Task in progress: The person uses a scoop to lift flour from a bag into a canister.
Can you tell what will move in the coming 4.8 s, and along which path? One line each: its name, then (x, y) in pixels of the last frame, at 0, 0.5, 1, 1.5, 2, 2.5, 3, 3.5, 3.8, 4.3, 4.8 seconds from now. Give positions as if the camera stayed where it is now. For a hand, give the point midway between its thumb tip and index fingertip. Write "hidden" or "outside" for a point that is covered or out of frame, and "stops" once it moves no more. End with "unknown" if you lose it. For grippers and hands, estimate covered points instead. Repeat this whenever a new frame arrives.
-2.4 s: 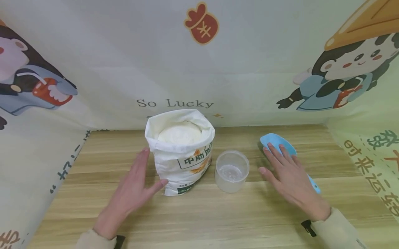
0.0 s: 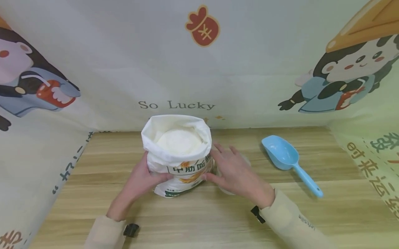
blue plastic scoop: (286, 156) (286, 156) (286, 156) (285, 156) (284, 156) (289, 151) (270, 142) (220, 130) (208, 130) (204, 139) (200, 141)
right hand: (198, 159) (237, 152) (278, 153) (284, 164) (286, 168) (291, 160) (278, 149) (240, 134) (227, 130) (223, 131) (214, 137)

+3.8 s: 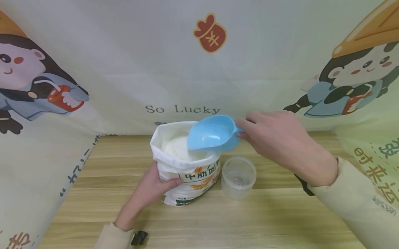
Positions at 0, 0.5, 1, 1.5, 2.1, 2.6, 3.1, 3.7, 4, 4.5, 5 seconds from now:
blue plastic scoop: (217, 134) (214, 143) (209, 145) (202, 147) (196, 148) (195, 147) (197, 146) (198, 145) (199, 145) (199, 142) (213, 133)
left hand: (176, 164) (174, 163) (168, 156) stops
right hand: (233, 134) (230, 135) (220, 140) (212, 145) (205, 147) (206, 148) (210, 148) (211, 149) (212, 149) (214, 146) (229, 139)

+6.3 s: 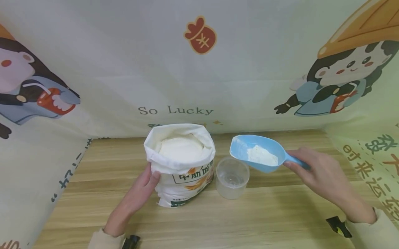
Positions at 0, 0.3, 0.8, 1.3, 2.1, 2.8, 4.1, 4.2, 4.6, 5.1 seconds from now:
white flour bag: (181, 165) (181, 165) (181, 165) (180, 165) (180, 165) (182, 165) (190, 165) stops
blue plastic scoop: (262, 154) (265, 161) (262, 165) (260, 164) (253, 162) (253, 161) (260, 161) (260, 162) (260, 164) (269, 164)
left hand: (158, 157) (158, 158) (158, 158) (158, 158) (158, 159) (159, 159) (169, 159) stops
right hand: (272, 158) (273, 161) (271, 162) (269, 161) (262, 157) (264, 153) (272, 154) (271, 154) (270, 157) (276, 161)

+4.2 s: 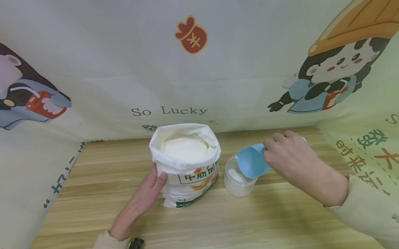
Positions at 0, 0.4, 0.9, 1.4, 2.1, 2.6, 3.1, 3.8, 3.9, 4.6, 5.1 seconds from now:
blue plastic scoop: (255, 160) (255, 162) (264, 162) (264, 146) (241, 139) (217, 139) (212, 147) (211, 151) (211, 151) (205, 151) (203, 152)
right hand: (266, 152) (265, 155) (271, 159) (276, 149) (254, 142) (234, 141) (229, 145) (224, 149) (224, 149) (217, 149) (218, 149)

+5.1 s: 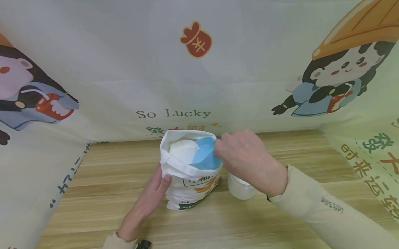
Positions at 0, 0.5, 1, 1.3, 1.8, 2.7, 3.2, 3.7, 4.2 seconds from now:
blue plastic scoop: (206, 154) (203, 153) (201, 153) (200, 152) (196, 150) (196, 148) (199, 145) (207, 139) (215, 138)
right hand: (221, 151) (212, 152) (210, 154) (209, 154) (206, 151) (206, 150) (214, 150) (221, 146) (230, 144)

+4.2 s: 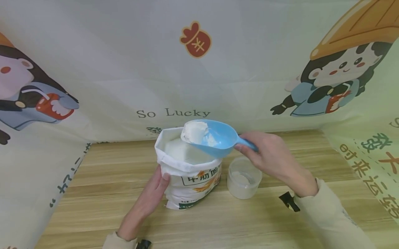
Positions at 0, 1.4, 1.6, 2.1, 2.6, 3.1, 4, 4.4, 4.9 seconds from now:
blue plastic scoop: (214, 138) (238, 139) (243, 140) (256, 144) (271, 155) (276, 165) (274, 168) (272, 167) (268, 165)
right hand: (229, 144) (250, 146) (254, 147) (267, 151) (280, 160) (286, 167) (285, 168) (284, 166) (276, 162)

